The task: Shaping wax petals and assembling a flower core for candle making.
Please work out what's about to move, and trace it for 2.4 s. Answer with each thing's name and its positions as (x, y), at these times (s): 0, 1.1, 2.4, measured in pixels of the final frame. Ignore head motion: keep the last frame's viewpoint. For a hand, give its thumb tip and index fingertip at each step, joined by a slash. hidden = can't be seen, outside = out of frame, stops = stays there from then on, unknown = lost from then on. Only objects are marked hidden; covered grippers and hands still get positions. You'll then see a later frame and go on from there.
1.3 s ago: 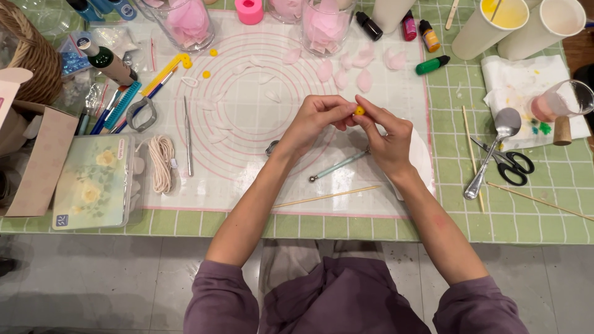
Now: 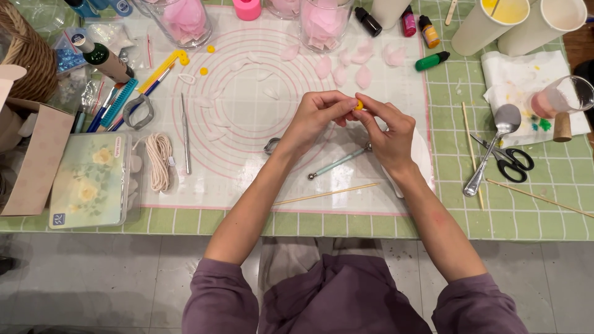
small yellow wax flower core: (359, 105) (359, 109) (363, 90)
left hand: (350, 102)/(359, 106) (350, 105)/(359, 110) (260, 94)/(248, 89)
right hand: (358, 111)/(360, 94) (355, 113)/(357, 98) (367, 94)/(361, 82)

